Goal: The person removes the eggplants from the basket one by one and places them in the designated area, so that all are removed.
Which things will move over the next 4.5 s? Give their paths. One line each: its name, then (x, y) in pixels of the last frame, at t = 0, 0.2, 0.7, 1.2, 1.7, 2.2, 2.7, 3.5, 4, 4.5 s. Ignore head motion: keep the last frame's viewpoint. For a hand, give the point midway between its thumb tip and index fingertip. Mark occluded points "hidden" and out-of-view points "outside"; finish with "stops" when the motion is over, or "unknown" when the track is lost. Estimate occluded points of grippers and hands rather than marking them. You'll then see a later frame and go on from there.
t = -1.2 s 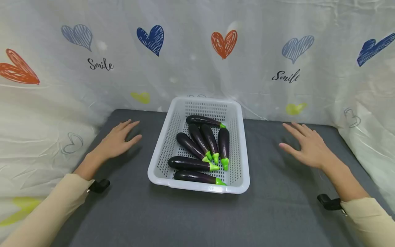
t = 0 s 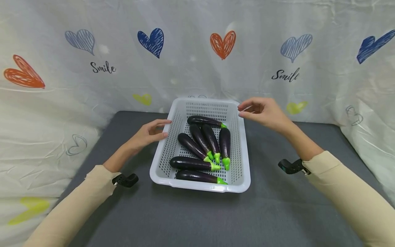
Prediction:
dark purple eggplant with green stem: (206, 121) (206, 121) (206, 121) (206, 121) (206, 121) (206, 121) (201, 119) (201, 120) (199, 115) (198, 105)
right hand: (238, 112) (230, 109) (215, 103) (204, 100) (202, 107) (197, 114) (194, 117) (195, 119) (193, 115) (191, 100)

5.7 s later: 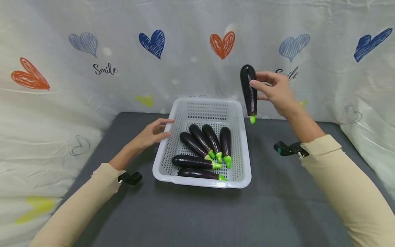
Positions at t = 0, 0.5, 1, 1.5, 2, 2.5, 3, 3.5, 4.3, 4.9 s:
dark purple eggplant with green stem: (249, 92) (268, 99) (273, 110) (272, 120) (270, 126) (265, 126) (259, 130) (256, 131) (245, 129) (245, 129)
right hand: (249, 80) (271, 86) (277, 96) (277, 106) (274, 112) (269, 116) (262, 121) (259, 123) (264, 122) (274, 116)

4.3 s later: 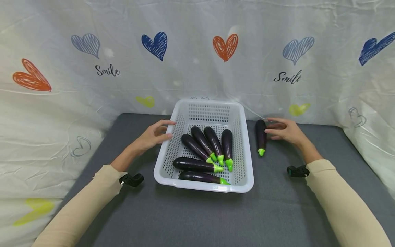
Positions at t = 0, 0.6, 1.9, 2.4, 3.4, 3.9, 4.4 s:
right hand: (267, 125) (276, 120) (240, 114) (218, 108) (192, 104) (190, 116) (188, 125)

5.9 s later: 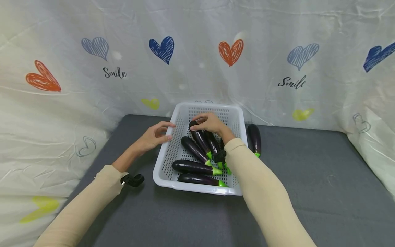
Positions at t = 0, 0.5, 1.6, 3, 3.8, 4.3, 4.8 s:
dark purple eggplant with green stem: (199, 139) (198, 128) (198, 116) (233, 113) (257, 117) (271, 125) (277, 133)
right hand: (190, 125) (189, 113) (196, 98) (234, 94) (260, 96) (275, 105) (282, 116)

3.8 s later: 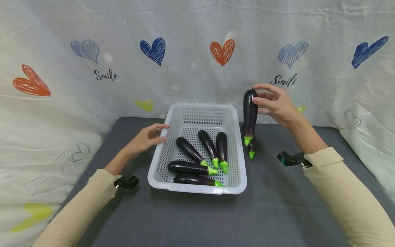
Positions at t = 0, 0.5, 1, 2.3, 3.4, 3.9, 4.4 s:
dark purple eggplant with green stem: (250, 115) (264, 123) (271, 130) (269, 143) (262, 138) stops
right hand: (252, 94) (268, 103) (275, 113) (271, 129) (263, 125) stops

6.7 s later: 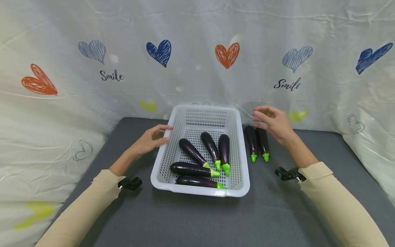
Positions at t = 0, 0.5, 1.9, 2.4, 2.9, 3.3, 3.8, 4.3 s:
right hand: (253, 113) (239, 107) (200, 108) (199, 118) (198, 127) (198, 130) (198, 134) (198, 135)

